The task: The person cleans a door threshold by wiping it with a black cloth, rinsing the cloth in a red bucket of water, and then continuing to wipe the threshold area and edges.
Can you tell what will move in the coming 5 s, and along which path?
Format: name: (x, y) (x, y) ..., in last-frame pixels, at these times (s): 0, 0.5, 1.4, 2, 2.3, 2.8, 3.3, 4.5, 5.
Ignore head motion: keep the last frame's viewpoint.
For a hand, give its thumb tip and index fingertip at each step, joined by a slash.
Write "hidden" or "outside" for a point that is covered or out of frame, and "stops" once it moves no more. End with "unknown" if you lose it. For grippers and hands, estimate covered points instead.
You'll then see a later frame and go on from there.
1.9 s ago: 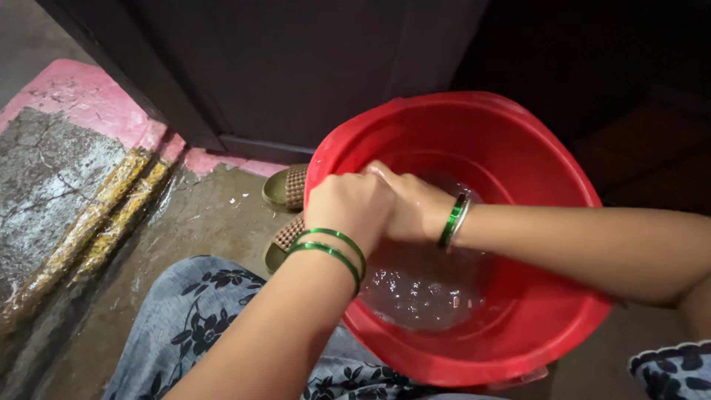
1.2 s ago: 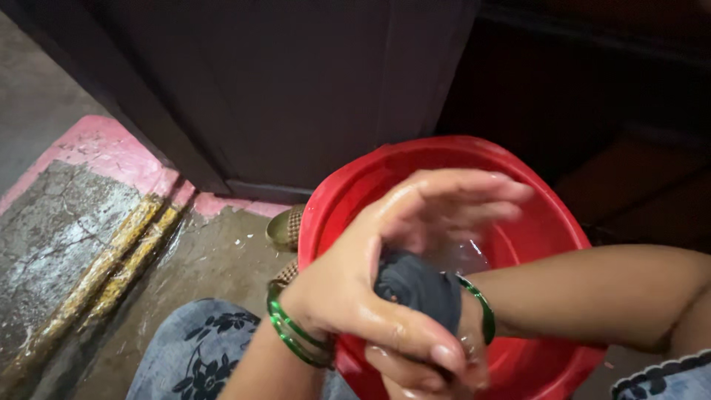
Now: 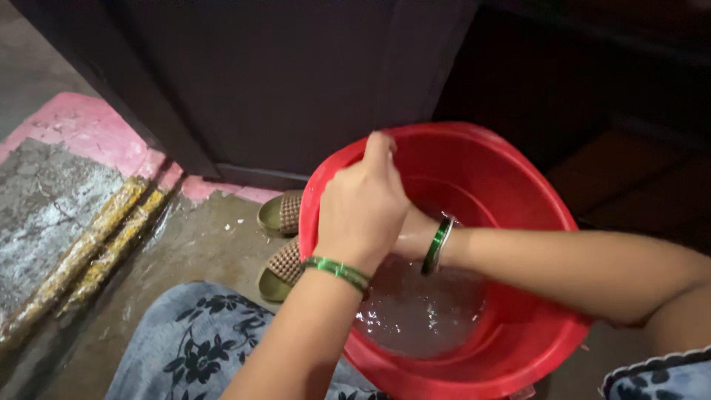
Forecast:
black cloth: hidden (381, 216) (428, 176) (532, 118) (448, 163) outside outside outside outside
left hand: (392, 157)/(390, 146) (388, 236)/(360, 187) (356, 252)/(350, 212) (333, 286)/(343, 261) (336, 297)/(315, 252) outside outside outside outside
right hand: (351, 241)/(351, 218) (407, 249)/(384, 229) (489, 105)/(451, 97) outside outside/(421, 51) outside/(28, 286) outside (19, 269)/(5, 259) outside/(4, 234)

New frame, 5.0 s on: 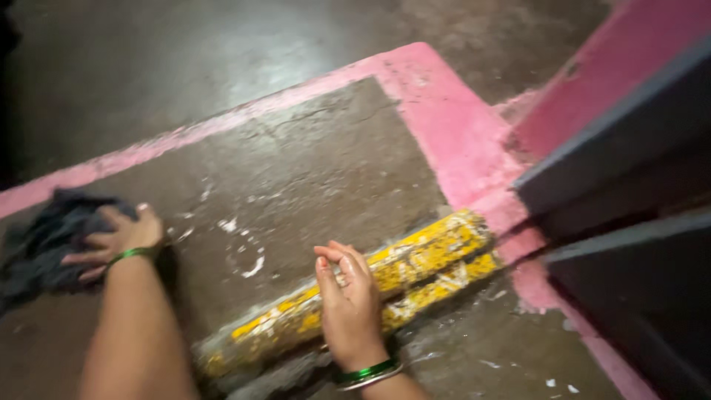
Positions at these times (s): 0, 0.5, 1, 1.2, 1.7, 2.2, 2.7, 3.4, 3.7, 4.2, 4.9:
black cloth: (61, 242) (393, 120) (401, 159) (298, 162) (74, 201) outside outside (357, 154) (447, 150) (360, 223) (58, 322)
left hand: (144, 205)/(103, 208) (440, 159)/(422, 131) (398, 198)/(396, 170) (299, 197)/(291, 170) (97, 218)/(75, 206) (16, 304)/outside (92, 324)/(32, 345) (430, 188)/(392, 163) (456, 203)/(460, 185) (334, 272)/(345, 250) (60, 355)/(42, 337)
right hand: (324, 262)/(322, 251) (478, 236)/(469, 220) (447, 227)/(440, 216) (388, 229)/(383, 224) (312, 297)/(322, 257) (310, 308)/(327, 261) (305, 293)/(326, 252) (426, 224)/(429, 213) (456, 224)/(457, 214) (425, 226)/(428, 215) (396, 235)/(398, 225)

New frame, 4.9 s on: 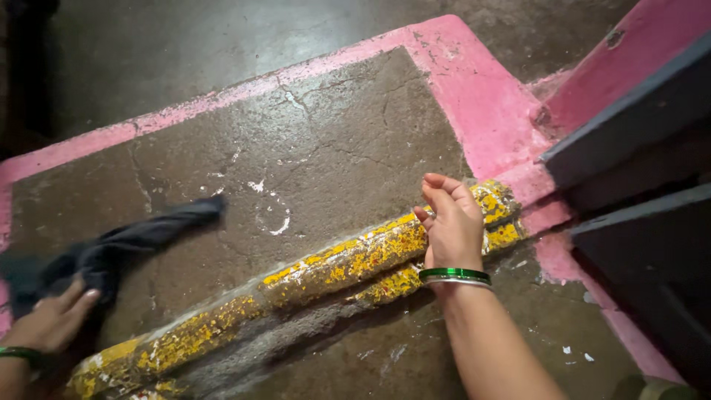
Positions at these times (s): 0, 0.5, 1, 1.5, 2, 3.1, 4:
black cloth: (94, 261) (97, 265) (255, 216) (405, 177) (236, 227) (461, 121) (247, 210)
left hand: (98, 291)/(78, 274) (152, 281)/(137, 289) (319, 220)/(306, 216) (418, 162)/(414, 160) (172, 213)/(187, 232) (484, 154)/(478, 113) (260, 260)/(258, 199)
right hand: (429, 187)/(430, 179) (425, 189)/(427, 182) (427, 189)/(431, 181) (455, 186)/(456, 180) (448, 186)/(453, 179) (496, 181)/(496, 177) (467, 185)/(474, 179)

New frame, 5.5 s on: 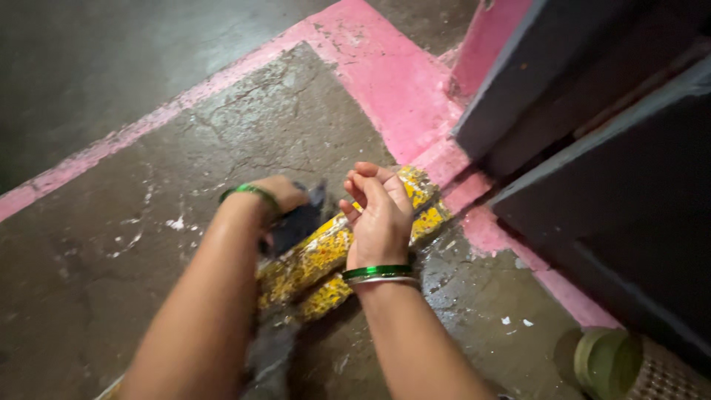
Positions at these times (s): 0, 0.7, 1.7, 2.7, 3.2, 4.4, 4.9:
black cloth: (294, 222) (386, 126) (334, 242) outside outside outside (245, 386)
left hand: (302, 204)/(295, 211) (370, 126)/(379, 117) (368, 285)/(362, 237) outside outside outside (290, 376)/(253, 340)
right hand: (363, 177)/(365, 168) (378, 153)/(374, 148) (364, 171)/(367, 163) (291, 298)/(288, 290) (287, 300)/(283, 294) (281, 297)/(277, 287) (290, 286)/(289, 272)

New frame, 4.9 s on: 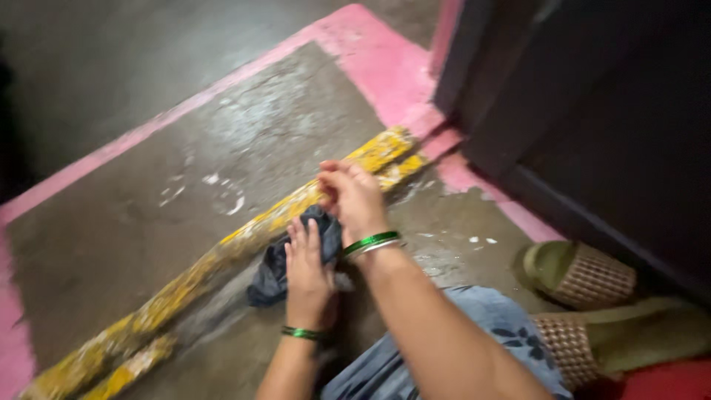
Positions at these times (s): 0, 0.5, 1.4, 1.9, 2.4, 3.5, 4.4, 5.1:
black cloth: (287, 258) (392, 189) (467, 209) (273, 320) outside (402, 146) (317, 184) (85, 332)
left hand: (318, 260)/(295, 221) (406, 216)/(400, 180) (490, 257)/(502, 220) (304, 360)/(308, 305) outside (418, 167)/(414, 144) (320, 195)/(293, 195) (73, 352)/(39, 373)
right hand: (326, 173)/(325, 166) (343, 158)/(343, 152) (380, 145)/(382, 139) (371, 161)/(369, 155) (352, 163)/(350, 157) (416, 140)/(419, 130) (350, 190)/(353, 175) (323, 213)/(343, 168)

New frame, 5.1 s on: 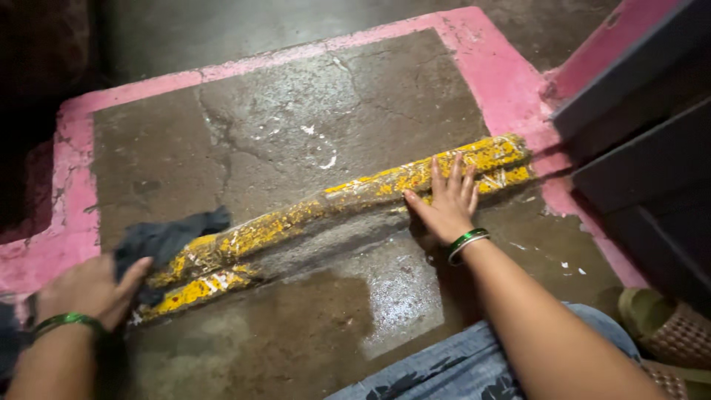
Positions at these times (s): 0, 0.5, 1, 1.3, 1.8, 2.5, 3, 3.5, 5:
black cloth: (156, 247) (205, 235) (392, 159) (483, 134) (548, 152) (463, 153) (321, 201) (124, 234) (214, 204)
left hand: (145, 262)/(106, 273) (234, 224)/(211, 238) (420, 168)/(406, 171) (508, 149)/(492, 148) (542, 175)/(556, 155) (479, 196)/(484, 174) (309, 238)/(303, 218) (78, 207)/(67, 208) (204, 212)/(200, 196)
right hand: (406, 196)/(436, 158) (395, 192)/(429, 157) (454, 143)/(462, 140) (558, 136)/(548, 120) (562, 154)/(565, 139) (545, 140)/(532, 131) (475, 144)/(467, 143) (383, 194)/(389, 168) (376, 185)/(384, 172)

